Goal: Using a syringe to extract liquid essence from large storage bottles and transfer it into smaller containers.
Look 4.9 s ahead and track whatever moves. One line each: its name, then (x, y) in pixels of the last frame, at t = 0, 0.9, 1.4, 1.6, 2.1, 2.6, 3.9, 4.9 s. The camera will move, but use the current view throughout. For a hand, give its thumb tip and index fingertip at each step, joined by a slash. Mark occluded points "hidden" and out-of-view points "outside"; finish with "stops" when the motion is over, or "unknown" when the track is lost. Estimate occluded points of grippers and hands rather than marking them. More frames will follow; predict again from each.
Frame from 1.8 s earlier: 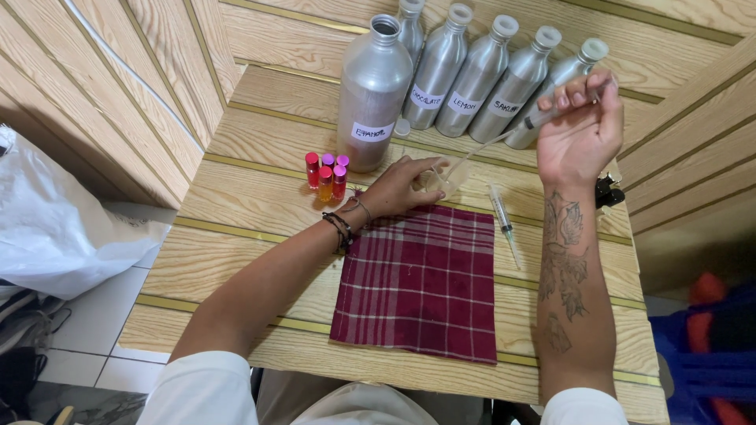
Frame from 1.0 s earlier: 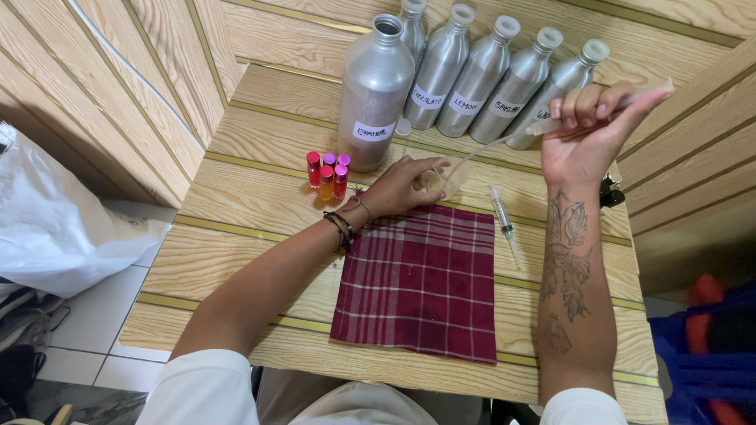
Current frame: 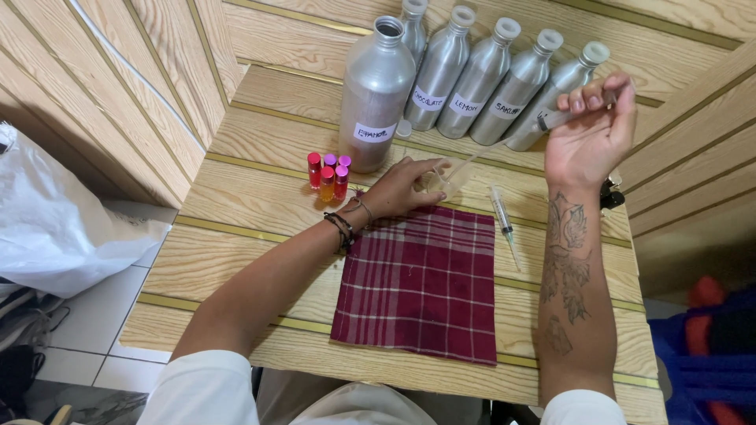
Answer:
syringe with long flexible tube: (573, 111) (583, 127) (578, 115) (578, 113) (583, 120) (584, 132) (478, 196) (474, 193)
right hand: (628, 90)/(609, 92) (678, 105)/(610, 129) (634, 106)/(618, 100) (629, 90)/(611, 93) (658, 95)/(611, 110) (647, 107)/(628, 107) (466, 186)/(476, 179) (568, 179)/(584, 179)

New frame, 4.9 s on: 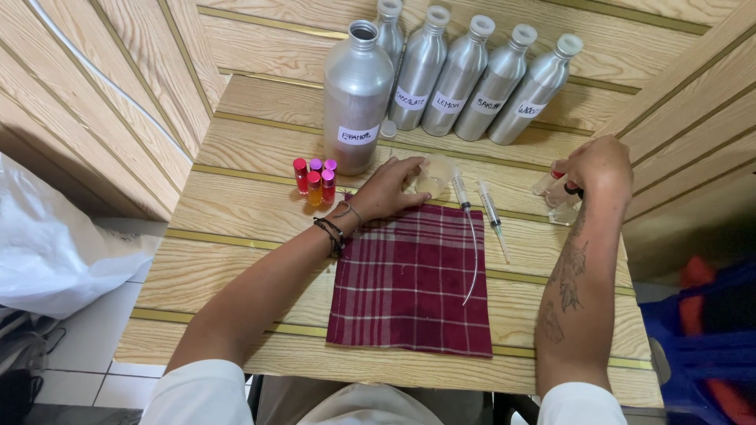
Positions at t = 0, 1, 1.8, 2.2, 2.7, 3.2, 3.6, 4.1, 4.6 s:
small clear glass roll-on bottle: (543, 184) (493, 181) (415, 225) (415, 223) (415, 223) (411, 221) (407, 222) (414, 223) (413, 223)
red bottle cap: (558, 172) (513, 172) (436, 224) (435, 221) (437, 221) (431, 220) (425, 220) (433, 224) (432, 223)
left hand: (429, 198)/(426, 159) (455, 215)/(458, 181) (420, 232)/(422, 215) (416, 225)/(417, 219) (415, 228)/(417, 217) (409, 224)/(416, 215) (410, 223)/(412, 220) (412, 221)/(417, 215) (416, 222)/(419, 213)
right hand: (553, 170)/(569, 170) (518, 169)/(515, 171) (439, 219)/(437, 229) (434, 211)/(437, 237) (432, 223)/(430, 230) (433, 231)/(436, 231) (427, 226)/(434, 224) (431, 219)/(435, 235) (430, 232)/(432, 239)

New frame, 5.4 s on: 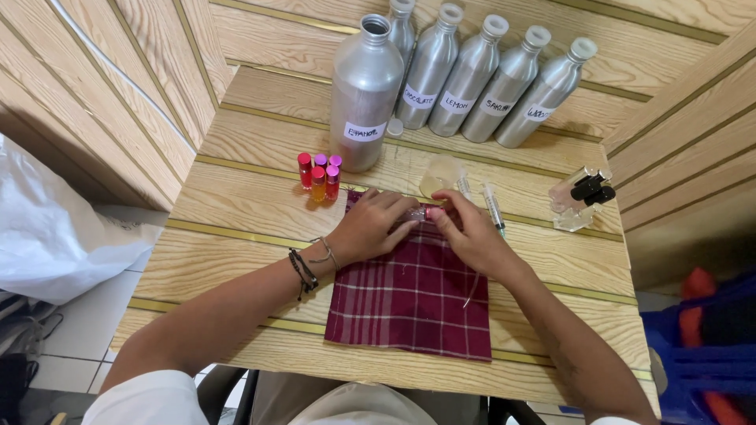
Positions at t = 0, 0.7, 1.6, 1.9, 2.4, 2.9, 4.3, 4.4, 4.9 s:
syringe with long flexible tube: (464, 183) (464, 183) (464, 183) (464, 183) (464, 183) (464, 183) (597, 119) (644, 98) (631, 111)
red bottle cap: (430, 213) (434, 214) (435, 219) (439, 217) (515, 191) (508, 198) stops
left hand: (416, 225)/(419, 204) (418, 227)/(422, 208) (417, 230)/(424, 211) (417, 232)/(423, 211) (413, 226)/(419, 207) (414, 228)/(418, 210) (415, 241)/(423, 219) (415, 242)/(424, 223) (418, 236)/(424, 216)
right hand: (431, 214)/(430, 198) (433, 213)/(430, 193) (440, 221)/(438, 213) (433, 225)/(428, 214) (508, 202)/(513, 186) (504, 208)/(499, 193) (593, 120)/(594, 108) (628, 96)/(646, 67) (660, 94)/(641, 87)

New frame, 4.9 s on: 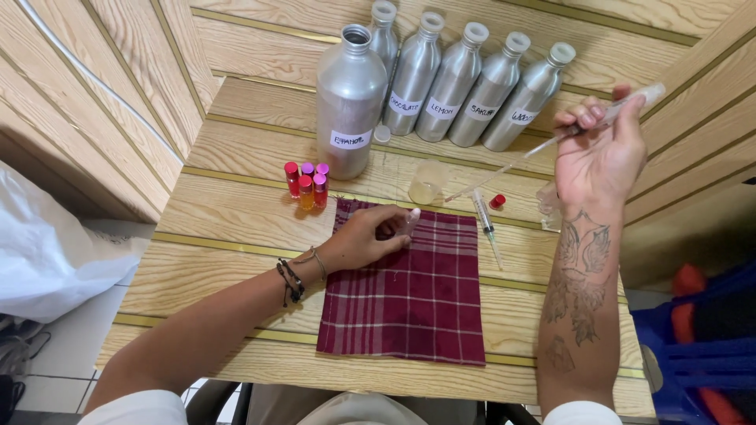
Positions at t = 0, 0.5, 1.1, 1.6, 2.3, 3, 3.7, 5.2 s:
syringe with long flexible tube: (610, 113) (604, 117) (501, 162) (452, 192) stops
white roller-ball insert: (416, 213) (414, 223) (410, 212) (412, 212) (429, 222) (424, 228) stops
right hand: (638, 96)/(619, 90) (625, 103)/(624, 99) (501, 141)/(509, 127) (451, 173)/(462, 162) (432, 223)/(439, 240) (428, 223)/(421, 244) (430, 228)/(422, 241) (431, 233)/(417, 235)

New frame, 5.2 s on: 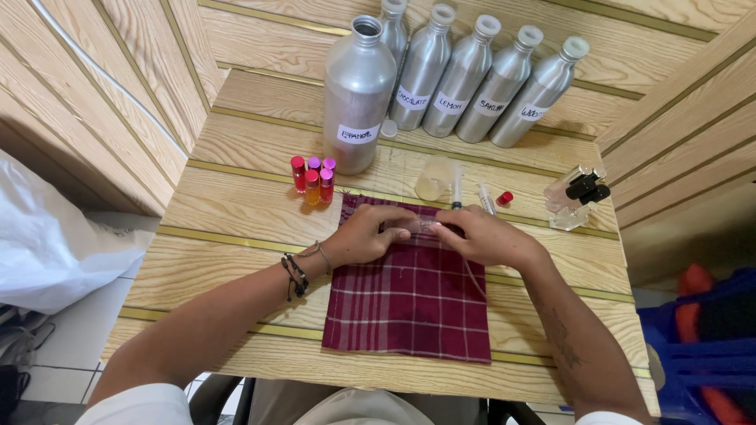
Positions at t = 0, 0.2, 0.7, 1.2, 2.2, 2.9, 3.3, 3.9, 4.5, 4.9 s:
white roller-ball insert: (432, 227) (434, 225) (509, 199) (513, 207) (503, 214) stops
right hand: (438, 230)/(423, 232) (437, 229)/(424, 232) (506, 205)/(486, 192) (515, 216)/(514, 207) (507, 224)/(501, 216) (506, 227)/(507, 220) (501, 228)/(502, 221) (520, 211)/(518, 201) (510, 211)/(501, 196) (508, 227)/(514, 194)

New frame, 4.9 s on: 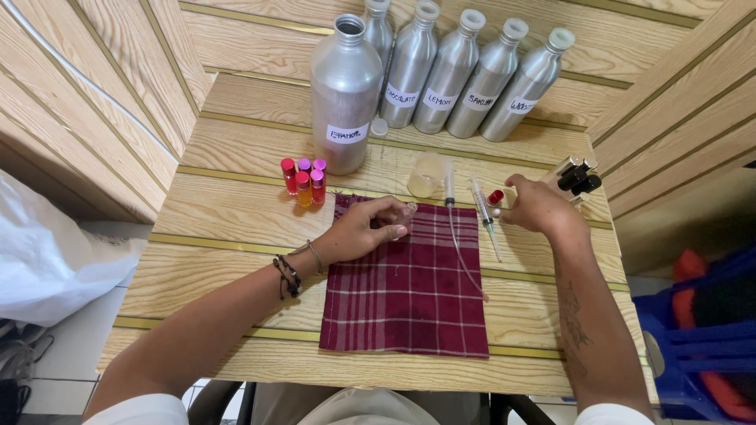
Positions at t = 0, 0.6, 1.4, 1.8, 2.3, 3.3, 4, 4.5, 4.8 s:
syringe with long flexible tube: (449, 182) (449, 182) (449, 184) (453, 178) (472, 158) (449, 189) stops
small clear glass roll-on bottle: (403, 214) (405, 222) (408, 233) (409, 234) (409, 235) (409, 234) (409, 233) (408, 222) (404, 217)
small translucent plastic beaker: (426, 175) (426, 175) (426, 175) (426, 175) (426, 175) (439, 167) (446, 168) stops
left hand: (407, 229)/(409, 212) (411, 237)/(413, 220) (408, 244)/(416, 227) (406, 247)/(415, 228) (407, 248)/(417, 229) (407, 248)/(416, 229) (407, 248)/(416, 231) (407, 230)/(415, 216) (405, 225)/(417, 207)
right hand: (502, 221)/(507, 189) (470, 182)/(467, 173) (449, 168)/(461, 169) (446, 166)/(456, 161) (468, 148)/(476, 143) (437, 177)/(439, 136) (441, 181)/(445, 143) stops

